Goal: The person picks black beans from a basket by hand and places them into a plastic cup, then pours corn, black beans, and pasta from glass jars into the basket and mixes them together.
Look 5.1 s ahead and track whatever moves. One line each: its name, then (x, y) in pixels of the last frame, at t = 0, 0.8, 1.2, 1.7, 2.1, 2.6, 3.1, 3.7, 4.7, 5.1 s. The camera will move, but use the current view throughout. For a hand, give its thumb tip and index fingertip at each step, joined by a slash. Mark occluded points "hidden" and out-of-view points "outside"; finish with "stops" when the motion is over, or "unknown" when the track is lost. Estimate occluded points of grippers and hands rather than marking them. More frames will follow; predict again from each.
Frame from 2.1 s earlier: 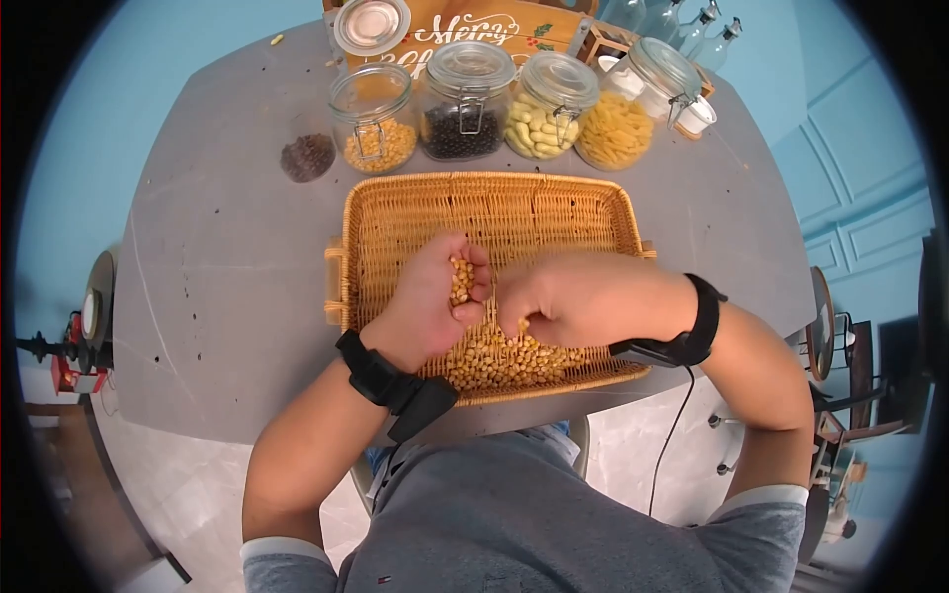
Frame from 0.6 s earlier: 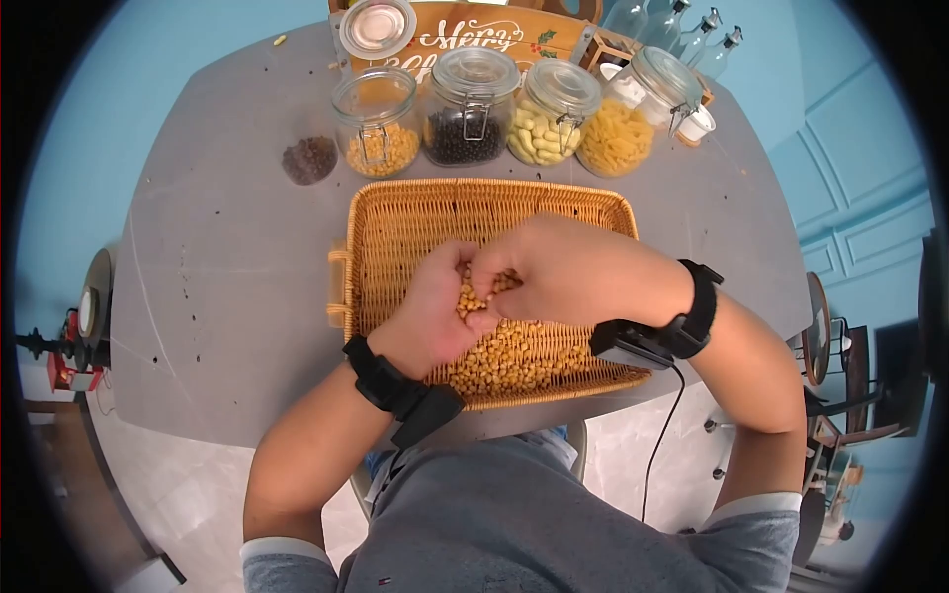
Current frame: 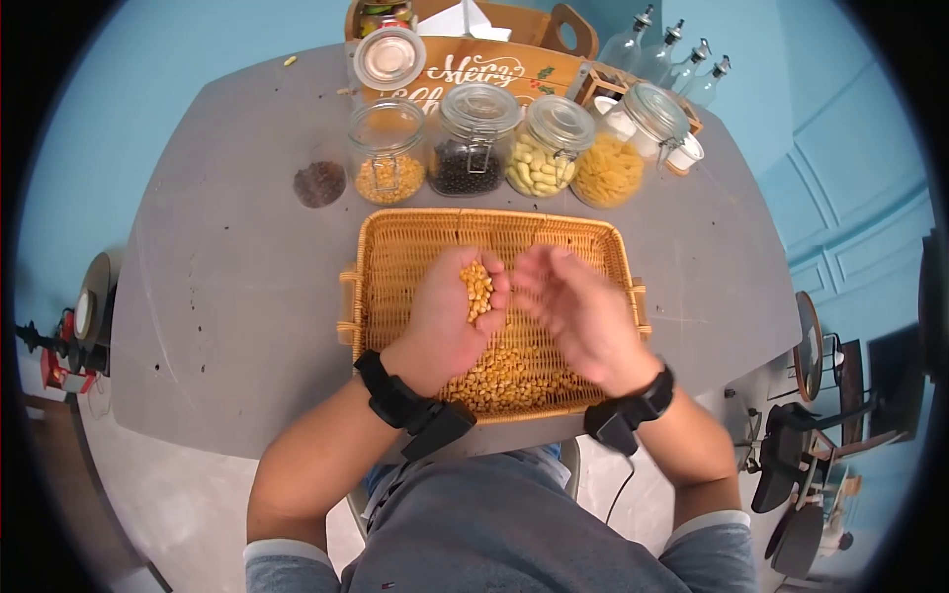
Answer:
handful of yellow corn kernels: (476, 289) (512, 295) (490, 233) (396, 93) hidden hidden hidden hidden hidden hidden
left hand: (480, 254)/(494, 270) (493, 242)/(524, 228) (406, 211)/(426, 189) (383, 231)/(396, 235) (378, 234)/(395, 237) (379, 234)/(395, 235) (379, 234)/(395, 236) (462, 256)/(486, 276) (501, 284)/(509, 307) (494, 286)/(505, 308)
right hand: (554, 253)/(530, 255) (524, 257)/(494, 249) (509, 191)/(482, 182) (401, 40)/(387, 54) (347, 75)/(355, 107) (500, 307)/(484, 297) (500, 383)/(472, 381) (531, 365)/(525, 364) (520, 401)/(532, 383) (525, 364)/(519, 356)

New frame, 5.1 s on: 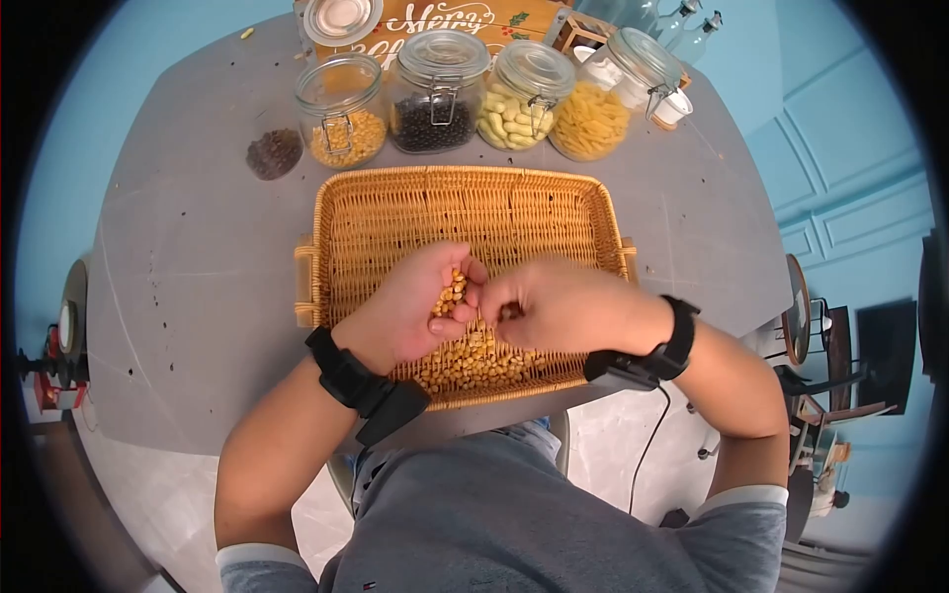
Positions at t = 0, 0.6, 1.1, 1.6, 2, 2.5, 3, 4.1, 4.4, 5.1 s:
handful of yellow corn kernels: (449, 292) (444, 278) (445, 278) (442, 295) (438, 239) (482, 257) (409, 33) hidden hidden hidden
left hand: (464, 249)/(478, 274) (456, 238)/(466, 262) (456, 238)/(465, 262) (447, 233)/(468, 248) (435, 195)/(455, 206) (477, 199)/(515, 203) (344, 215)/(377, 210) (327, 224)/(361, 214) (323, 224)/(357, 213) (375, 219)/(412, 223)
right hand: (503, 338)/(496, 328) (514, 308)/(504, 283) (506, 379)/(496, 378) (455, 280)/(442, 268) (502, 198)/(470, 205) (489, 209)/(464, 205) outside/(401, 7) (496, 345)/(457, 340) (452, 363)/(423, 359) (517, 386)/(514, 381)

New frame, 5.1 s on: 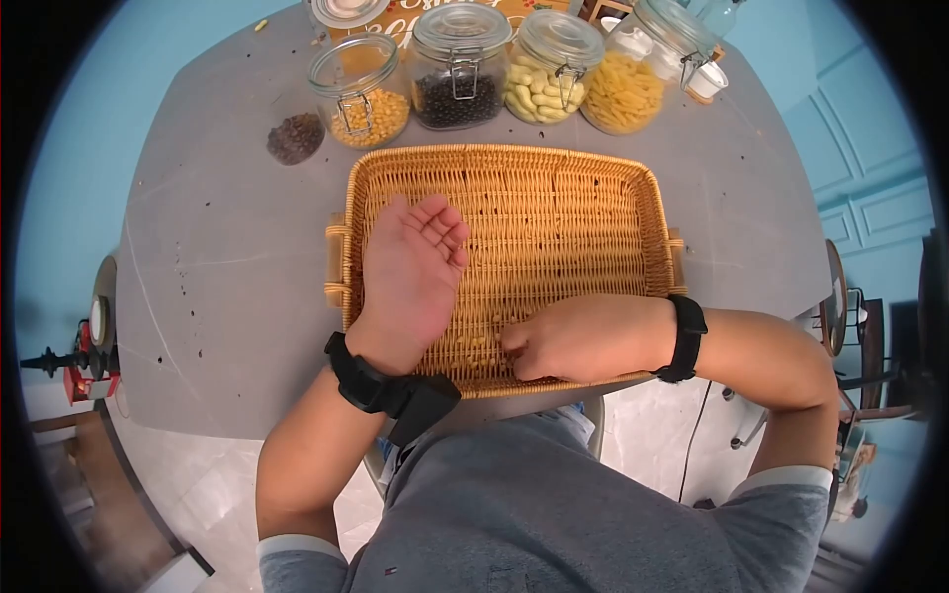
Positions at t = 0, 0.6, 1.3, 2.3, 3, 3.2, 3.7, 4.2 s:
handful of yellow corn kernels: hidden (481, 293) (473, 276) (475, 273) (481, 304) (480, 279) (473, 268) (472, 272)
left hand: (398, 198)/(437, 202) (486, 226)/(517, 240) (483, 229)/(494, 250) (486, 231)/(497, 250) (500, 234)/(516, 255) (496, 241)/(507, 261) (483, 227)/(494, 246) (482, 232)/(494, 250)
right hand: (549, 372)/(546, 366) (524, 300)/(507, 289) (558, 365)/(546, 365) (569, 363)/(534, 356) (517, 318)/(495, 303) (587, 328)/(560, 308) (567, 358)/(545, 355) (548, 341)/(544, 335)

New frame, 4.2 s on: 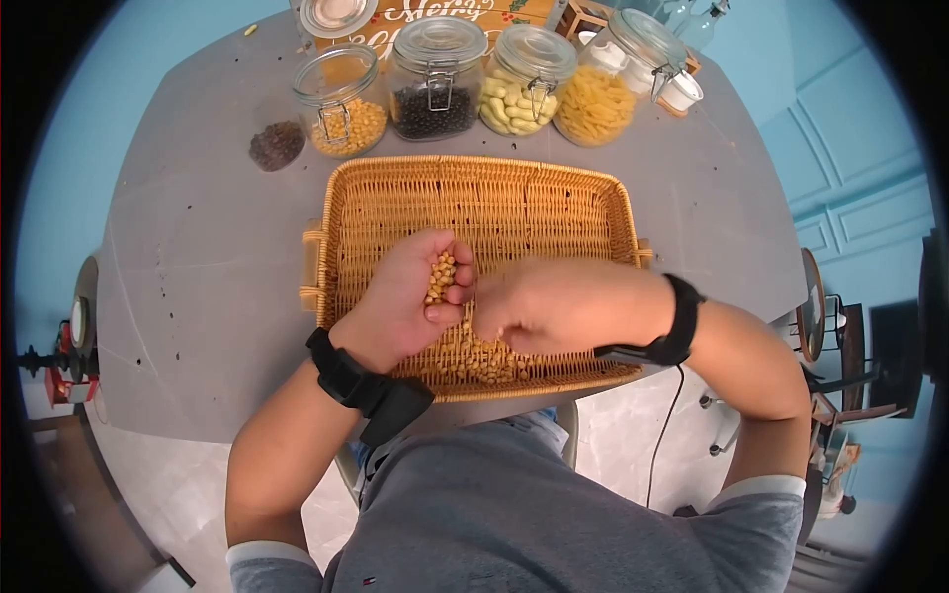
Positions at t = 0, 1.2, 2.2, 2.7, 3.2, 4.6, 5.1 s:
handful of yellow corn kernels: (440, 277) (398, 249) (432, 210) (473, 226) (344, 32) hidden hidden
left hand: (450, 239)/(461, 256) (397, 201)/(406, 216) (417, 164)/(447, 181) (390, 147)/(482, 153) (331, 223)/(361, 219) (325, 221)/(353, 215) (323, 221)/(353, 214)
right hand: (514, 344)/(510, 338) (503, 381)/(499, 376) (503, 176)/(471, 185) (489, 178)/(458, 171) outside (511, 355)/(465, 348) (485, 362)/(464, 365)

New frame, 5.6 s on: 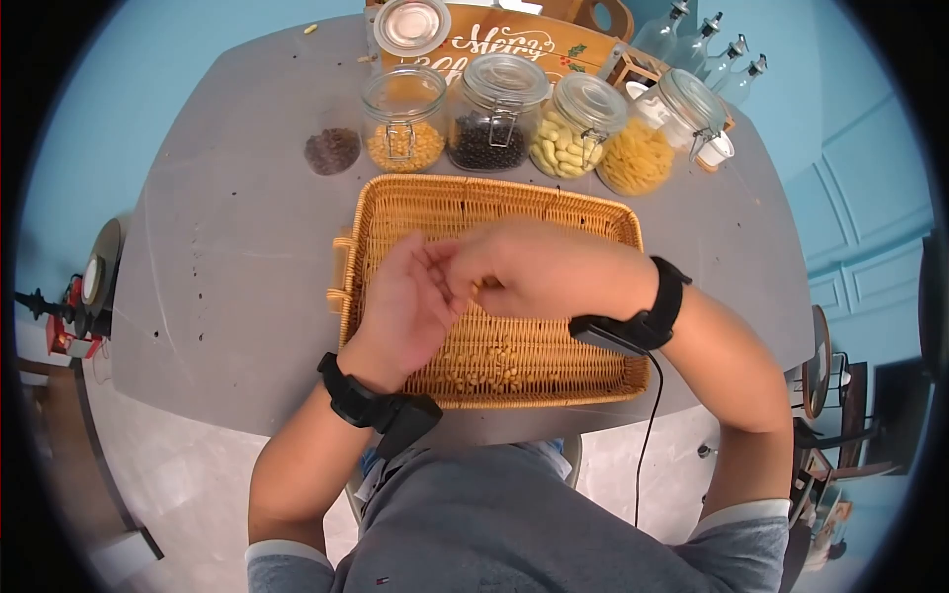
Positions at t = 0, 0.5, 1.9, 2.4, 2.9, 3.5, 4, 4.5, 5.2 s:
handful of yellow corn kernels: (479, 288) (434, 268) (461, 295) stops
left hand: (412, 232)/(445, 240) (430, 236)/(443, 245) (457, 251)/(475, 266) (467, 259)/(480, 280) stops
right hand: (487, 301)/(473, 300) (523, 344)/(488, 324) (516, 331)/(505, 321) (552, 372)/(513, 354) (532, 379)/(528, 374) (562, 366)/(528, 335) (537, 373)/(534, 367) (511, 314)/(490, 297) (546, 382)/(525, 379)

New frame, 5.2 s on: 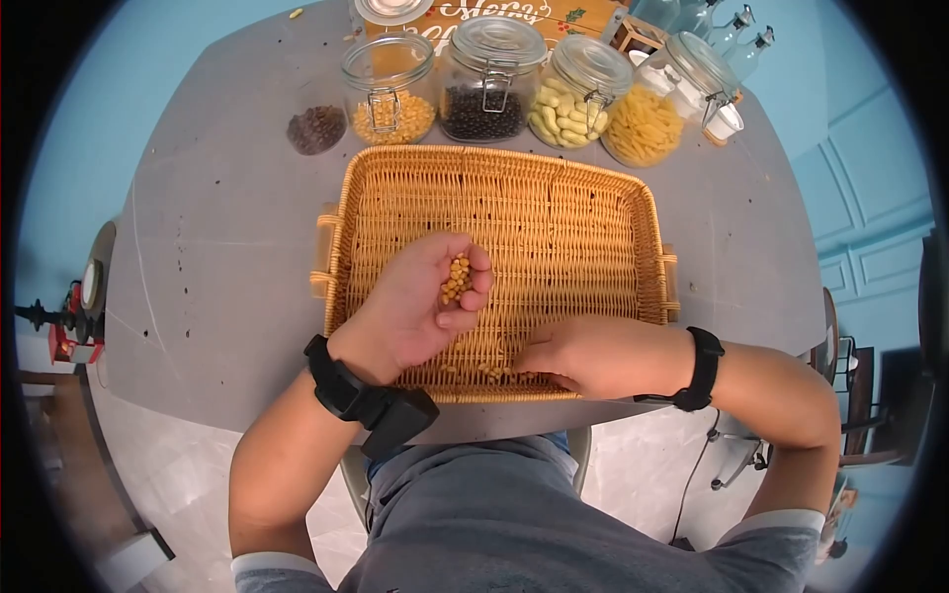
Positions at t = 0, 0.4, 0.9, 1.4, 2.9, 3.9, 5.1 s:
handful of yellow corn kernels: (457, 277) (449, 275) (458, 297) (455, 276) (450, 273) (454, 280) (454, 280)
right hand: (554, 371)/(530, 367) (516, 382)/(504, 376) (498, 296)/(477, 287) (557, 359)/(530, 347) (530, 383)/(516, 380) (559, 352)/(550, 348) (538, 327)/(534, 318)

